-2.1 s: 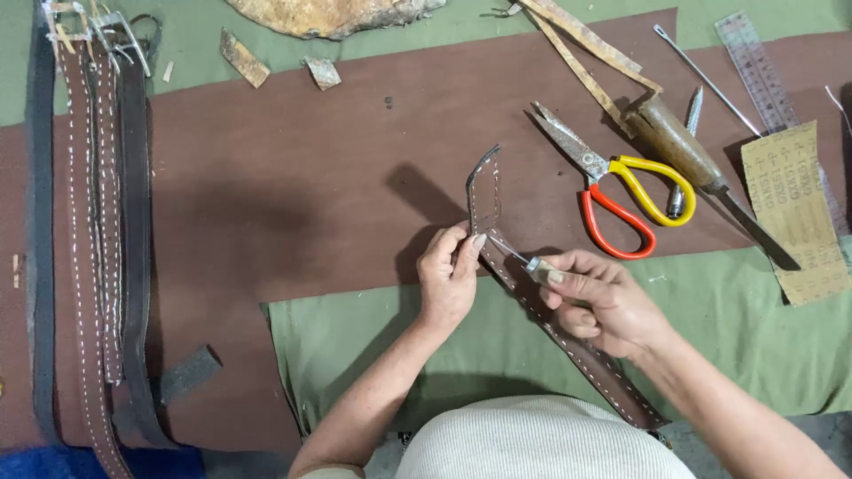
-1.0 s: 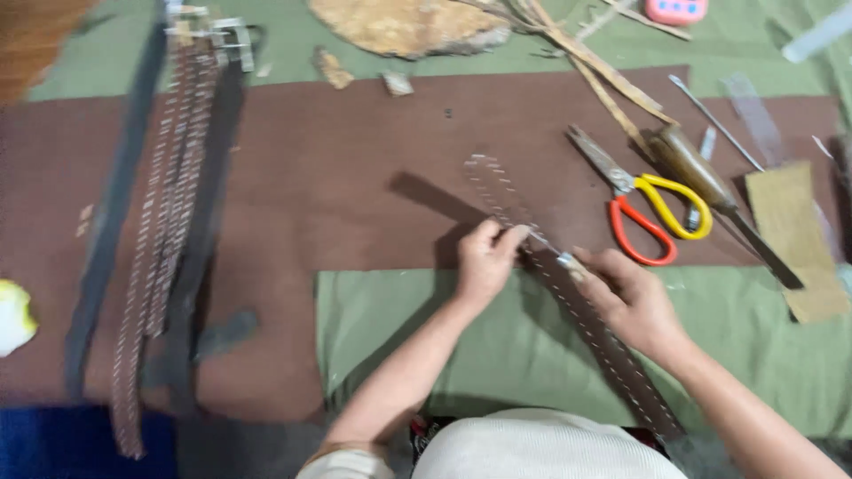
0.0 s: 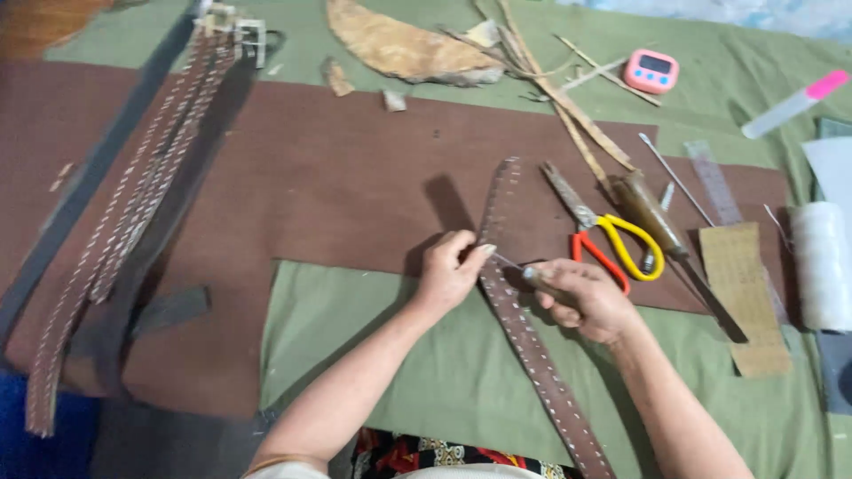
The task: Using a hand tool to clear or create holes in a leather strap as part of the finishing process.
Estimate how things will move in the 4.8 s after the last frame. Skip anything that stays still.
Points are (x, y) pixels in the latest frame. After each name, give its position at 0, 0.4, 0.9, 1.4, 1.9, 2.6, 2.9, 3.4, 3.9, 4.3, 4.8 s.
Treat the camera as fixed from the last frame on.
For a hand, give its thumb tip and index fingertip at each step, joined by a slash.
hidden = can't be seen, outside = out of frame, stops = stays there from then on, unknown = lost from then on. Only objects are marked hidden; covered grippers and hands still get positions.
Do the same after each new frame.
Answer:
brown leather strap with white stitching: (506, 303) (506, 296) (505, 281) (506, 284) (504, 282) (504, 284) (502, 289) (503, 287) (504, 284) (504, 285) (499, 276)
left hand: (489, 249)/(478, 247) (488, 243)/(473, 250) (475, 235)/(473, 255) (484, 236)/(474, 252) (485, 237)/(478, 245) (486, 240)/(471, 253) (480, 240)/(475, 246) (480, 238)/(476, 244) (489, 240)/(483, 239) (483, 246)/(470, 246) (482, 237)/(450, 254)
right hand: (545, 274)/(531, 269) (539, 280)/(527, 279) (528, 287)/(527, 267) (520, 298)/(522, 275) (525, 294)/(518, 267) (521, 297)/(526, 267) (529, 289)/(513, 282) (522, 299)/(519, 268) (534, 281)/(520, 278) (527, 292)/(521, 268) (527, 299)/(528, 270)

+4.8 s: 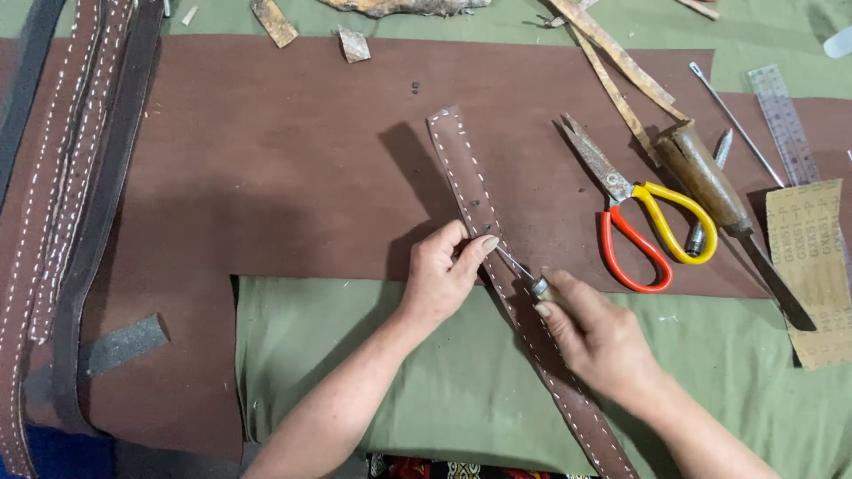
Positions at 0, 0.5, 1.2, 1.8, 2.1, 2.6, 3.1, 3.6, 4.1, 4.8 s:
brown leather strap with white stitching: (513, 290) (513, 286) (516, 290) (498, 275) (500, 273) (502, 277) (505, 279) (510, 290) (512, 290) (502, 290)
awl with pale wooden handle: (541, 289) (545, 291) (542, 288) (562, 316) (541, 301) (534, 298) (535, 297) (527, 294) (531, 295) (530, 302)
left hand: (491, 239)/(450, 261) (487, 233)/(460, 261) (485, 246)/(472, 262) (462, 225)/(459, 234) (471, 232)/(458, 253) (474, 230)/(452, 260) (479, 232)/(453, 263) (493, 242)/(475, 262) (483, 241)/(478, 256) (479, 235)/(460, 269)
right hand: (545, 315)/(548, 276) (554, 312)/(538, 285) (540, 306)/(549, 273) (582, 310)/(545, 308) (553, 311)/(535, 287) (545, 304)/(524, 284) (545, 303)/(526, 284) (533, 315)/(530, 280) (538, 309)/(529, 281) (537, 321)/(533, 288)

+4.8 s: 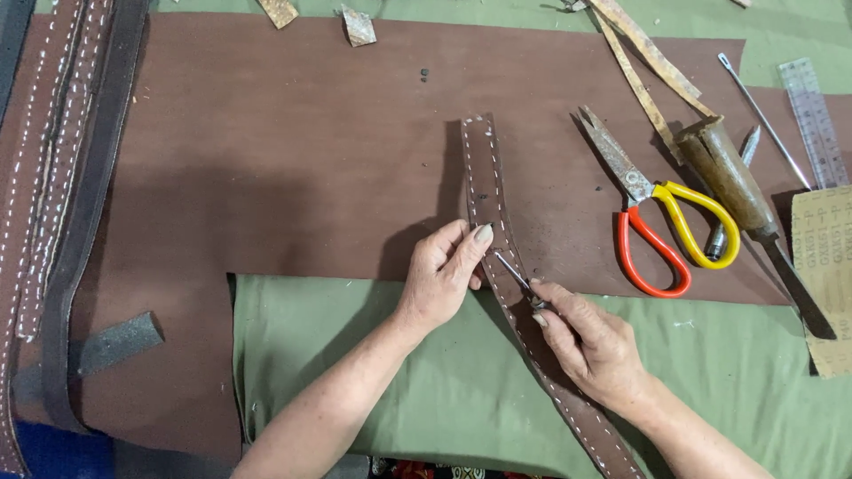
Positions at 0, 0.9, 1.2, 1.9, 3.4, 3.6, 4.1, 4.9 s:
brown leather strap with white stitching: (510, 289) (517, 288) (517, 288) (513, 287) (528, 302) (538, 314) stops
awl with pale wooden handle: (538, 301) (550, 297) (550, 297) (554, 298) (489, 238) (512, 282) (538, 245) (508, 269)
knife with thick wooden handle: (752, 212) (752, 212) (752, 212) (752, 212) (752, 212) (752, 212) (753, 199) (714, 331)
left hand: (487, 231)/(465, 266) (489, 236)/(471, 269) (494, 240)/(471, 269) (495, 240)/(470, 267) (496, 265)/(506, 249) (528, 294)/(518, 289) (549, 255)/(549, 227) (541, 270)/(553, 273)
right hand: (544, 320)/(541, 286) (558, 317)/(555, 285) (557, 321)/(557, 284) (561, 306)/(537, 285) (504, 229)/(478, 202) (499, 217)/(486, 202) (705, 201)/(755, 154) (724, 372)/(702, 299)

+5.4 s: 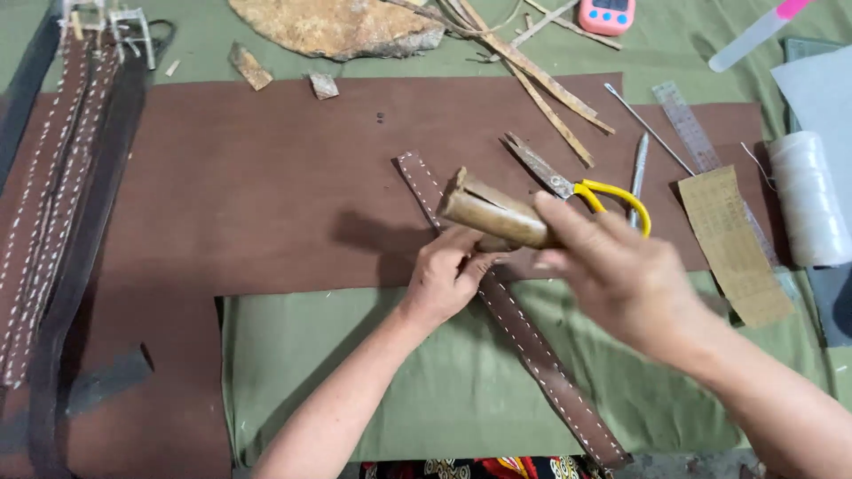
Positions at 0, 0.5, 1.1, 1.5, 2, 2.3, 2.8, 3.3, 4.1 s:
brown leather strap with white stitching: (501, 303) (501, 303) (481, 292) (477, 288) (476, 294) (475, 296) (476, 302) (489, 293) (491, 296)
awl with pale wooden handle: (487, 245) (496, 242) (521, 263) (522, 269) (535, 261) (533, 266) (530, 272) (537, 273) (534, 285)
knife with thick wooden handle: (566, 237) (622, 223) stops
left hand: (497, 251)/(499, 244) (503, 259)/(498, 228) (460, 247)/(438, 268) (450, 240)/(427, 270) (453, 247)/(437, 271) (454, 249)/(446, 269) (450, 252)/(464, 253) (469, 259)/(460, 261) (469, 259)/(464, 255)
right hand: (546, 262)/(548, 203) (583, 263)/(603, 204) (554, 285)/(562, 267) (533, 296)/(544, 265) (558, 268)/(553, 252) (557, 265)/(546, 254) (552, 282)/(546, 266) (546, 301)/(562, 271) (549, 306)/(540, 281)

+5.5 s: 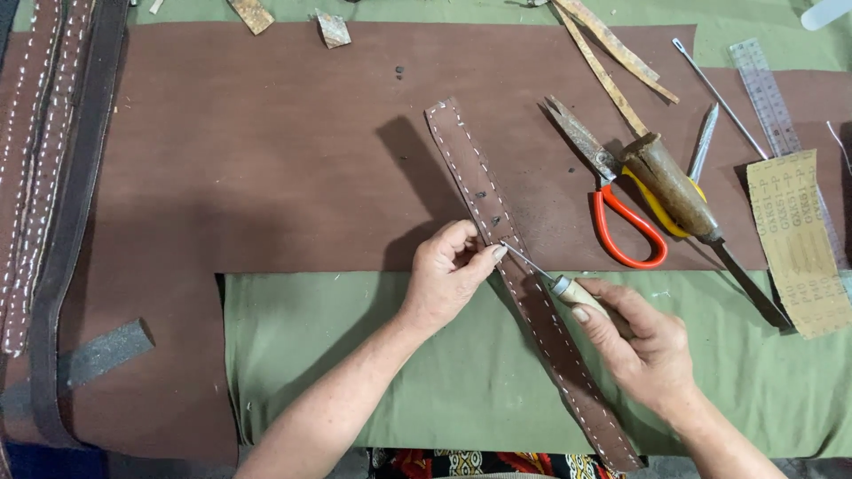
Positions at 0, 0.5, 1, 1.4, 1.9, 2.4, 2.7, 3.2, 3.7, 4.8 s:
awl with pale wooden handle: (567, 289) (554, 290) (544, 287) (567, 285) (556, 283) (556, 280) (551, 284) (538, 285) (541, 293) (543, 311)
left hand: (501, 249)/(486, 258) (497, 246)/(482, 252) (491, 239)/(473, 250) (488, 235)/(465, 250) (491, 238)/(476, 244) (493, 240)/(487, 245) (491, 241)/(483, 248) (491, 238)/(481, 245) (487, 228)/(467, 258) (487, 242)/(486, 268)
right hand: (580, 315)/(577, 286) (561, 314)/(574, 287) (550, 309)/(544, 289) (583, 313)/(570, 284) (574, 303)/(556, 279) (569, 306)/(567, 277) (559, 309)/(559, 280) (541, 315)/(552, 275) (545, 313)/(539, 291) (545, 334)/(548, 302)

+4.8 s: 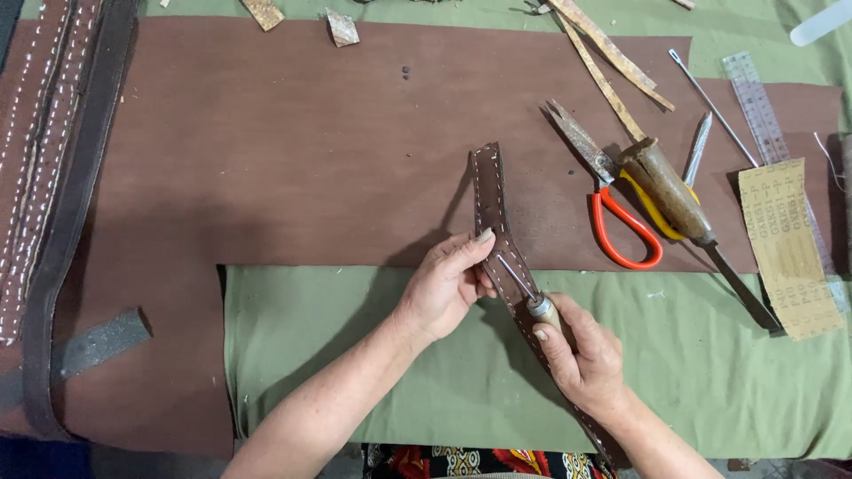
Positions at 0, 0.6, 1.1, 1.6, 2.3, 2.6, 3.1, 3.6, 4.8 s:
brown leather strap with white stitching: (515, 293) (516, 294) (515, 294) (515, 286) (520, 281) (522, 282) (521, 281) (520, 282) (538, 227)
awl with pale wooden handle: (542, 307) (543, 310) (540, 306) (544, 299) (555, 293) (555, 292) (554, 291) (554, 292) (558, 226)
left hand: (489, 237)/(488, 262) (492, 244)/(494, 259) (489, 241)/(492, 252) (499, 249)/(484, 270) (496, 244)/(485, 258) (501, 246)/(482, 265) (501, 246)/(483, 265) (504, 246)/(492, 263) (512, 169)/(504, 192)
right hand: (543, 329)/(546, 299) (543, 331)/(560, 297) (542, 325)/(545, 298) (547, 317)/(549, 293) (562, 311)/(559, 294) (561, 308)/(559, 293) (558, 310)/(559, 291) (558, 311)/(560, 291) (554, 244)/(565, 220)

